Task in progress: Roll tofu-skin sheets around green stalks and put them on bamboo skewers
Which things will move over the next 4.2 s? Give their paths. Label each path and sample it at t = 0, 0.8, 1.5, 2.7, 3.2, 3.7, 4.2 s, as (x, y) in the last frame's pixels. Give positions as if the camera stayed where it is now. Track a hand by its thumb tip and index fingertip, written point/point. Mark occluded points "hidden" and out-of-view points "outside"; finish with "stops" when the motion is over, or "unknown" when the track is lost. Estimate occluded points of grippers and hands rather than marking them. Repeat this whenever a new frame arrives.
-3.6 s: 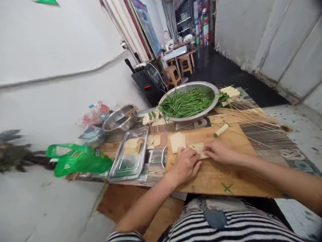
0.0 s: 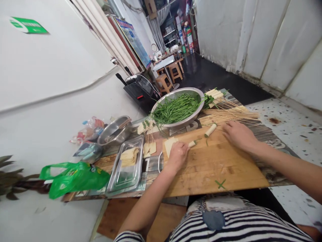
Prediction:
bamboo skewer with tofu-skin roll: (211, 130) (202, 157) (203, 156) (195, 147) (214, 130) (212, 134) (212, 134)
tofu-skin sheet: (190, 145) (192, 143) (193, 143) (192, 143) (210, 128) (208, 133) (208, 133)
left hand: (189, 147)/(188, 148) (191, 145)/(191, 148) (191, 146)/(191, 149) (194, 150)/(192, 149) (214, 135)/(209, 133) (183, 162)/(185, 158) (172, 174)/(175, 168)
right hand: (223, 132)/(224, 133) (225, 156)/(220, 159) (221, 160)/(221, 164) (209, 149)/(208, 155) (227, 133)/(228, 136) (178, 148)/(181, 149) (175, 147)/(179, 151)

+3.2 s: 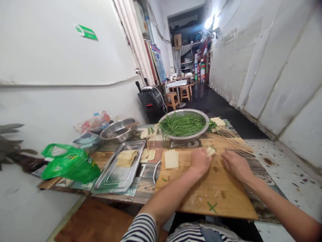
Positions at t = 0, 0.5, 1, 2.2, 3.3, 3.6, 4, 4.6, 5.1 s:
tofu-skin sheet: hidden (171, 158) (171, 158) (187, 175) stops
small bunch of green stalks: hidden hidden hidden hidden hidden (184, 115) (184, 115) (172, 122) (172, 122)
left hand: (210, 157)/(206, 155) (179, 175)/(181, 173) (164, 186)/(169, 180) (188, 198)/(189, 185) (172, 165)/(176, 157) (180, 118)/(181, 116) (182, 117)/(182, 119) (172, 121)/(172, 119) (172, 122)/(174, 122)
right hand: (223, 159)/(223, 162) (176, 162)/(178, 163) (173, 160)/(175, 165) (190, 137)/(190, 138) (193, 115)/(193, 116) (188, 114)/(189, 116) (187, 114)/(190, 116) (186, 128)/(188, 129) unknown

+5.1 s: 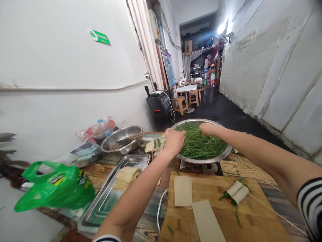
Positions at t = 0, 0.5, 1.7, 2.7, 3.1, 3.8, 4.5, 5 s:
tofu-skin sheet: (208, 221) (208, 221) (208, 221) (208, 221) (208, 221) (204, 216) stops
small bunch of green stalks: (184, 136) (198, 131) (195, 134) (200, 209) (211, 228) (210, 226) stops
left hand: (184, 137)/(186, 136) (196, 133)/(197, 132) (198, 127)/(199, 133) (213, 204)/(207, 207) (210, 230)/(210, 233) outside/(211, 232) outside/(209, 233) (209, 229)/(208, 233)

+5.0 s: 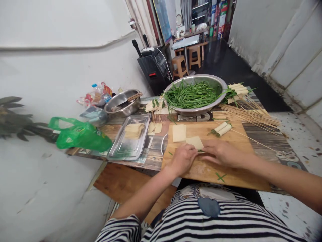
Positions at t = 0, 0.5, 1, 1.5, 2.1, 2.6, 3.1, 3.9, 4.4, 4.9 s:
tofu-skin sheet: (195, 144) (195, 143) (196, 144) (195, 143) (195, 142) (195, 142) (195, 141) (193, 139) (193, 136) (197, 136)
left hand: (198, 153)/(198, 155) (195, 152)/(199, 151) (197, 154)/(197, 153) (198, 153)/(196, 154) (196, 149)/(194, 154) (194, 151)/(195, 151) (194, 148)/(193, 152) (192, 145)/(191, 146) (192, 141)/(191, 143) (193, 139)/(191, 141)
right hand: (203, 155)/(203, 155) (202, 147)/(205, 152) (203, 147)/(203, 148) (200, 152)/(201, 153) (198, 148)/(200, 151) (198, 148)/(203, 152) (198, 151)/(196, 150) (194, 143)/(199, 145) unknown

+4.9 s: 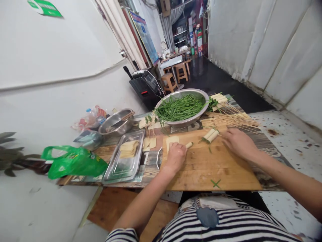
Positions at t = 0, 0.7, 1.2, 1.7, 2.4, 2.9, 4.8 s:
bamboo skewer with tofu-skin roll: (213, 136) (204, 155) (203, 153) (200, 151) (197, 148) (219, 138) hidden
tofu-skin sheet: (209, 134) (199, 152) (199, 150) (195, 148) (194, 145) (216, 135) hidden
tofu-skin sheet: (188, 145) (190, 142) (191, 143) (192, 143) (191, 143) (213, 133) hidden
tofu-skin sheet: hidden hidden hidden hidden hidden (174, 144) (191, 154)
left hand: (187, 149)/(185, 151) (190, 146)/(187, 149) (190, 146)/(188, 149) (189, 146)/(190, 150) (196, 150)/(191, 148) (222, 142)/(211, 135) (196, 176)/(194, 162)
right hand: (225, 138)/(225, 140) (219, 156)/(216, 159) (217, 156)/(215, 159) (214, 153)/(213, 159) (209, 147)/(208, 153) (231, 139)/(229, 140) unknown

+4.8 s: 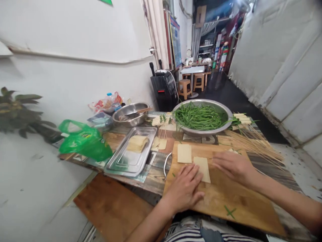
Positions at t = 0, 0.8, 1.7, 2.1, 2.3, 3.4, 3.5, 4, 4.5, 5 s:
small bunch of green stalks: hidden hidden (212, 110) (207, 104) (206, 100) (209, 108) (209, 107) (211, 106) (212, 103) (208, 115)
left hand: (204, 196)/(204, 180) (200, 185)/(201, 180) (190, 141)/(196, 137) (203, 104)/(207, 103) (205, 99)/(207, 98) (213, 103)/(214, 108) (211, 104)/(216, 108) (210, 111)/(215, 114) (208, 108)/(210, 114) (208, 111)/(213, 108)

